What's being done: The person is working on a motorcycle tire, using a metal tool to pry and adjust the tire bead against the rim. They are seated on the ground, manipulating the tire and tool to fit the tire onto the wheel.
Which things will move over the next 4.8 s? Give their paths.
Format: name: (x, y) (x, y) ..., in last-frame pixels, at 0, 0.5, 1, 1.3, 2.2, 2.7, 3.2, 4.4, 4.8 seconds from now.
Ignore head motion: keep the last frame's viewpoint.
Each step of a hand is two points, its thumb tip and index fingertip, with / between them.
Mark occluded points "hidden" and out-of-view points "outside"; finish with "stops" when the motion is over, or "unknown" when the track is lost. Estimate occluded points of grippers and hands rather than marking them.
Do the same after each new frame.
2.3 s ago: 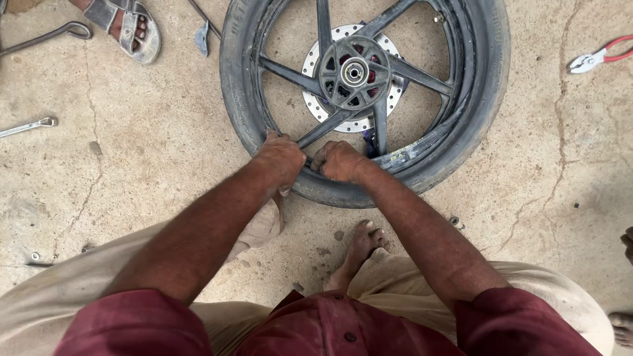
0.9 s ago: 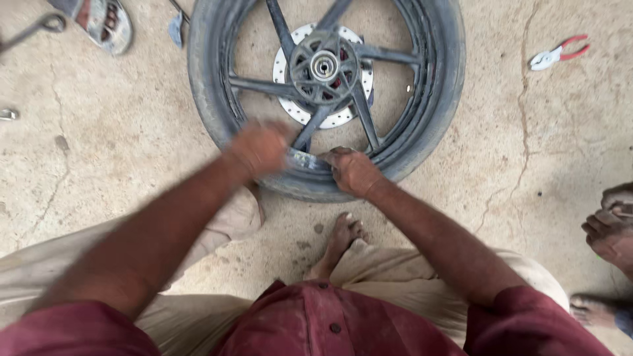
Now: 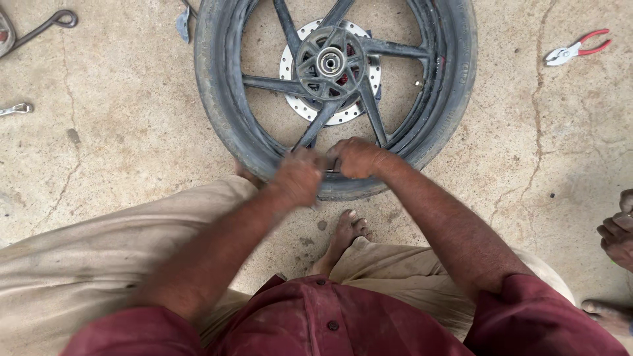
motorcycle wheel with tire: (330, 63) (331, 63) (332, 82) (333, 89) (316, 76) (332, 79) (352, 60) (310, 55) (307, 53)
left hand: (319, 206)/(319, 162) (330, 192)/(325, 159) (316, 198)/(301, 176) (338, 220)/(337, 199) (303, 200)/(300, 172) (331, 177)/(332, 155) (324, 196)/(321, 171) (251, 196)/(268, 149) (243, 185)/(254, 157)
right hand: (345, 168)/(333, 166) (373, 158)/(370, 152) (381, 200)/(373, 166) (382, 199)/(374, 171) (318, 213)/(319, 181) (347, 205)/(351, 172) (357, 176)/(357, 144) (293, 207)/(292, 160) (280, 194)/(281, 166)

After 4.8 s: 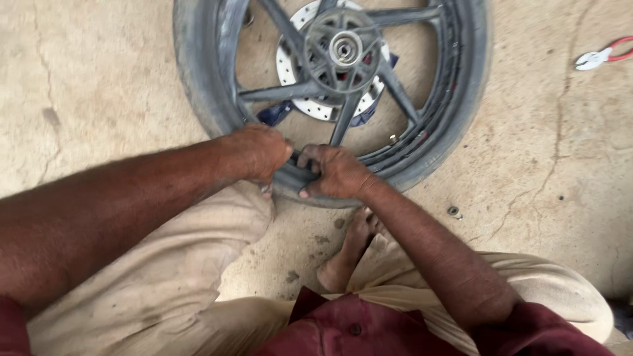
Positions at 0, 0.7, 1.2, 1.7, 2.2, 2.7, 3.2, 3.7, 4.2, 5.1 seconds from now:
motorcycle wheel with tire: (341, 51) (347, 53) (343, 54) (343, 58) (340, 56) (343, 59) (347, 61) (347, 64) (349, 63) (341, 65)
left hand: (263, 190)/(274, 159) (268, 171)/(279, 151) (267, 183)/(268, 173) (277, 198)/(277, 175) (274, 203)/(275, 180) (300, 182)/(296, 147) (231, 168)/(260, 139) (232, 175)/(257, 146) (244, 179)/(262, 148) (258, 189)/(273, 146)
right hand: (303, 201)/(303, 170) (304, 202)/(305, 167) (299, 205)/(301, 166) (290, 210)/(300, 185) (311, 207)/(311, 176) (340, 177)/(346, 174) (343, 167)/(343, 161) (289, 172)/(281, 162) (290, 177)/(280, 166) (287, 204)/(287, 163)

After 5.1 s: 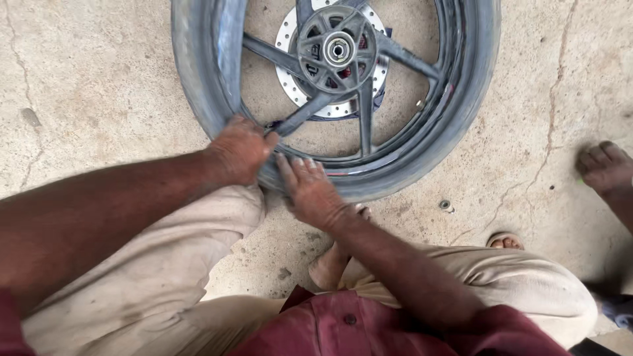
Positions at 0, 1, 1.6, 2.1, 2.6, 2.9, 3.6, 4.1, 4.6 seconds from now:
motorcycle wheel with tire: (338, 49) (346, 54) (349, 52) (340, 54) (347, 34) (345, 51) (346, 44) (339, 45) (341, 41)
left hand: (255, 175)/(270, 132) (225, 153)/(260, 124) (239, 153)/(269, 131) (235, 162)/(259, 128) (292, 192)/(306, 147) (232, 152)/(270, 120) (226, 136)/(244, 120) (235, 150)/(258, 130) (238, 163)/(262, 126)
right hand: (284, 191)/(284, 149) (283, 160)/(279, 146) (290, 168)/(278, 142) (276, 180)/(283, 130) (353, 189)/(342, 155) (301, 156)/(300, 145) (280, 153)/(272, 138) (280, 160)/(276, 125) (273, 185)/(279, 137)

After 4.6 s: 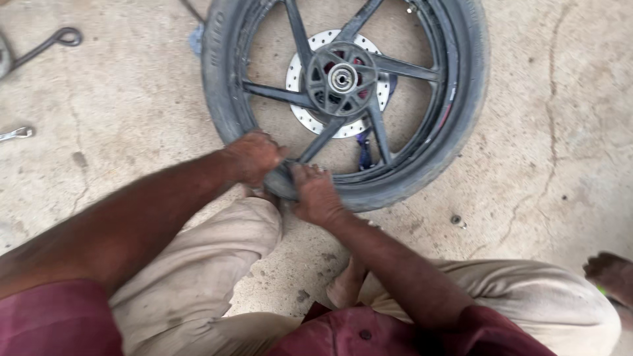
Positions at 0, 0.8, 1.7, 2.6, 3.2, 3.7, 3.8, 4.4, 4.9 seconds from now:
left hand: (258, 193)/(278, 158) (234, 175)/(265, 144) (248, 173)/(258, 161) (255, 175)/(261, 165) (262, 175)/(268, 164) (259, 176)/(265, 166) (262, 176)/(267, 167) (257, 183)/(267, 163) (257, 195)/(263, 167)
right hand: (291, 211)/(293, 167) (284, 179)/(272, 157) (285, 176)/(272, 162) (293, 174)/(277, 157) (285, 142)/(255, 121) (270, 126)/(246, 120) (266, 124)/(246, 117) (305, 172)/(300, 167) (303, 209)/(297, 173)

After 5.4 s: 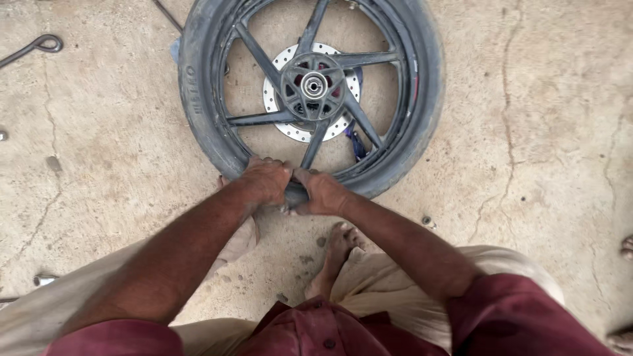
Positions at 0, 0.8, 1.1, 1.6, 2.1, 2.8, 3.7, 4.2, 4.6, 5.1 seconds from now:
motorcycle wheel with tire: (314, 86) (313, 82) (317, 87) (315, 94) (315, 93) (321, 92) (318, 92) (346, 89) (347, 87) (384, 82)
left hand: (279, 210)/(284, 173) (348, 210)/(324, 169) (314, 205)/(314, 191) (225, 196)/(245, 162) (226, 205)/(237, 178) (239, 199)/(247, 172) (176, 237)/(149, 214) outside (192, 354)/(184, 350) (193, 312)/(197, 316)
right hand: (291, 216)/(290, 180) (368, 197)/(352, 168) (376, 167)/(369, 156) (273, 191)/(274, 179) (257, 197)/(271, 188) (305, 212)/(312, 190) (346, 229)/(335, 187) (349, 251)/(345, 197) (371, 230)/(360, 198) (345, 225)/(348, 188)

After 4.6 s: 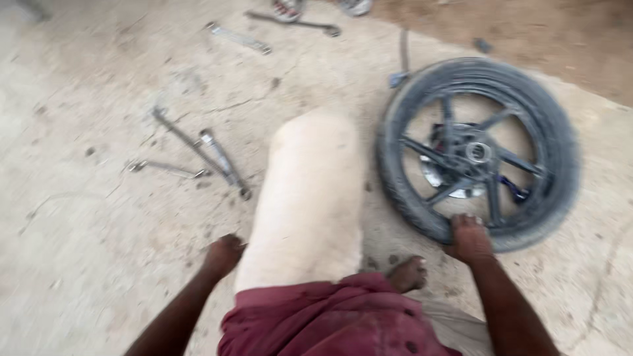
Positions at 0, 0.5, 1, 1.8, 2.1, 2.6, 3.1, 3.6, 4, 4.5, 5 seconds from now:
motorcycle wheel with tire: (478, 153) (505, 165) (478, 154) (474, 160) (472, 161) (462, 160) (462, 160) (472, 161) (461, 162) (461, 156) (447, 156)
metal tire lever with looped handle: (405, 51) (405, 51) (405, 51) (408, 61) (390, 68) (440, 50) (598, 188) outside (612, 221) (618, 214) (534, 182)
small blue-gray half-round piece: (397, 79) (397, 79) (397, 79) (403, 90) (381, 82) (380, 81) (377, 81) (377, 81) (377, 81) (377, 81) hidden
left hand: (245, 246)/(238, 241) (264, 222)/(259, 228) (311, 172)/(308, 170) (405, 81)/(393, 78) (384, 72)/(376, 69) (404, 70)/(397, 69) (466, 218)/(460, 184) (403, 212)/(421, 207) (427, 248)/(435, 232) (399, 211)/(406, 193) (432, 244)/(435, 236)
right hand: (445, 247)/(454, 217) (427, 232)/(445, 209) (414, 225)/(432, 198) (398, 205)/(419, 184) (399, 202)/(418, 183) (419, 145)/(452, 129) (563, 193)/(561, 190) outside/(627, 225) (631, 209)/(620, 205) outside (553, 163)/(542, 165)

